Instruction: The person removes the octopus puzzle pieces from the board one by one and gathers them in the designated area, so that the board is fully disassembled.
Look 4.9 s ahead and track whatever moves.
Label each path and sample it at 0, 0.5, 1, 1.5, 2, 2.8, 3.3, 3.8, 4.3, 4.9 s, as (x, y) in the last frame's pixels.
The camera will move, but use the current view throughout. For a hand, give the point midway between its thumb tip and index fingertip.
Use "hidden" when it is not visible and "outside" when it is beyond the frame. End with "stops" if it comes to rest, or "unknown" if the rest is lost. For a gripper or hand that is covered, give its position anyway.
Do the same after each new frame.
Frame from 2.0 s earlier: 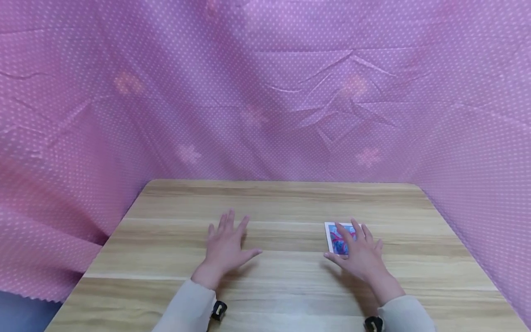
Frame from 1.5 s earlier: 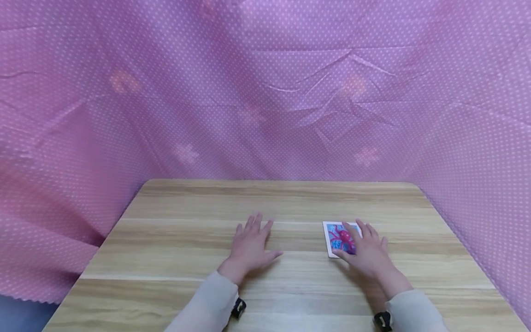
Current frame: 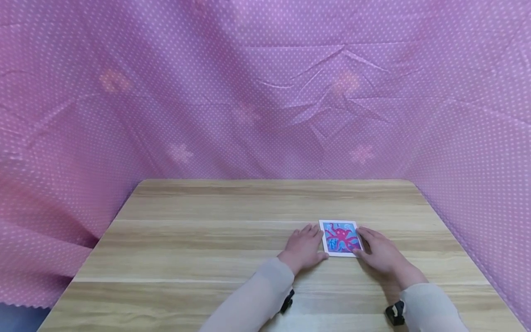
white octopus puzzle board: (341, 238) (339, 239) (321, 241) (303, 249) (290, 256) (285, 271) (285, 276) stops
left hand: (323, 242) (319, 244) (301, 247) (283, 255) (269, 263) (262, 278) unknown
right hand: (351, 238) (348, 241) (331, 244) (312, 251) (301, 259) (297, 273) (297, 279) (298, 277) (284, 267) (268, 263)

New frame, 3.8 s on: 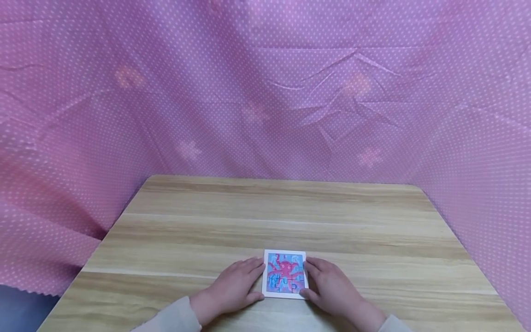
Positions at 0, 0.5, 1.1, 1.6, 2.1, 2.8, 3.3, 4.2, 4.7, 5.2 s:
blue corner puzzle piece: (274, 260) (274, 260) (274, 260) (274, 261) (273, 261) (273, 260) (274, 259) (314, 252) stops
left hand: (262, 280) (267, 285) stops
right hand: (298, 277) (285, 265) (270, 260) (267, 260) (266, 262) (267, 261) (269, 256) (309, 248) (315, 249) (316, 248)

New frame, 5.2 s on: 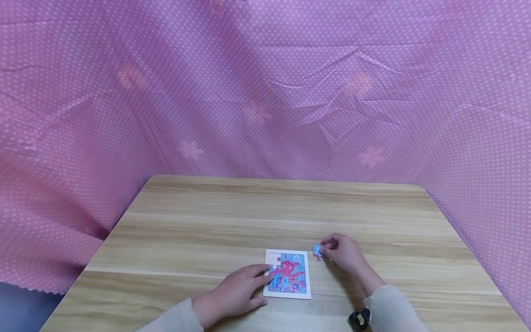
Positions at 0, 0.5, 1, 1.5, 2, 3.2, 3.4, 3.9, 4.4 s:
blue and pink edge puzzle piece: (287, 260) (287, 260) (287, 260) (286, 253) (285, 254) (286, 256) (289, 252) (312, 247) (329, 249)
left hand: (268, 287) (269, 284) (278, 281) (280, 281) (276, 283) (278, 288) stops
right hand: (318, 246) (307, 245) (286, 247) (280, 252) (275, 256) (282, 254) (287, 249) (309, 245) (326, 246)

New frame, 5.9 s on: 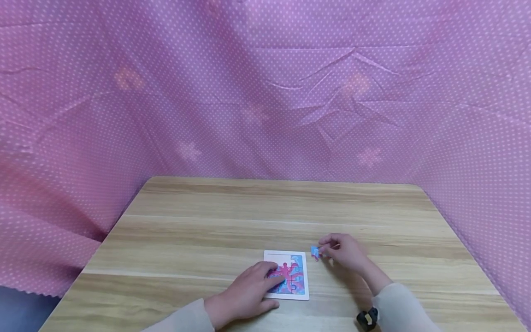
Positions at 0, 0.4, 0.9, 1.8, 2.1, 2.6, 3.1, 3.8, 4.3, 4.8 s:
light blue corner puzzle piece: (297, 261) (297, 261) (297, 261) (299, 260) (298, 258) (297, 257) (306, 255) (339, 254) (352, 250) (355, 253)
right hand: (317, 248) (299, 254) (290, 263) (290, 262) (292, 257) (293, 256) (303, 251) (336, 251) (347, 247) (351, 248)

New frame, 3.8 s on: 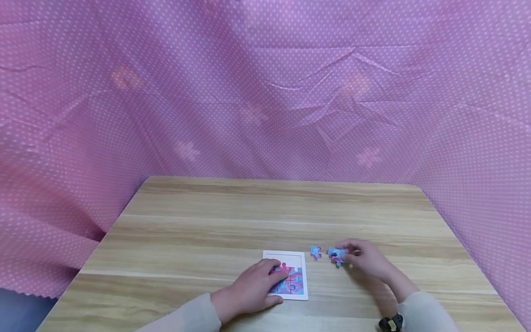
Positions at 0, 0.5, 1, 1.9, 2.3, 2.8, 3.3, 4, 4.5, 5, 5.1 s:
light blue corner puzzle piece: (338, 255) (351, 252) (354, 254) (360, 259) stops
blue puzzle piece with pink tentacle: hidden hidden hidden hidden (276, 280) (276, 280) (276, 280) (277, 276) (278, 275) (289, 277) (295, 277)
right hand: (334, 252) (346, 248) (350, 250) (323, 255) (300, 259) (279, 270) (275, 276) (277, 273) (278, 270) (289, 271) (295, 270)

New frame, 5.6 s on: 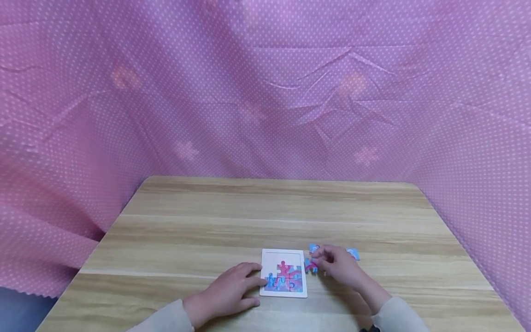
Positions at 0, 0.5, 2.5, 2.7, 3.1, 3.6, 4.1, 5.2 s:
pink octopus body puzzle piece: (284, 270) (284, 270) (284, 271) (284, 271) (290, 269) (315, 265) (333, 267) (332, 269)
right hand: (309, 260) (315, 262) (281, 266) (281, 265) (288, 262) (313, 260) (331, 261) (323, 263)

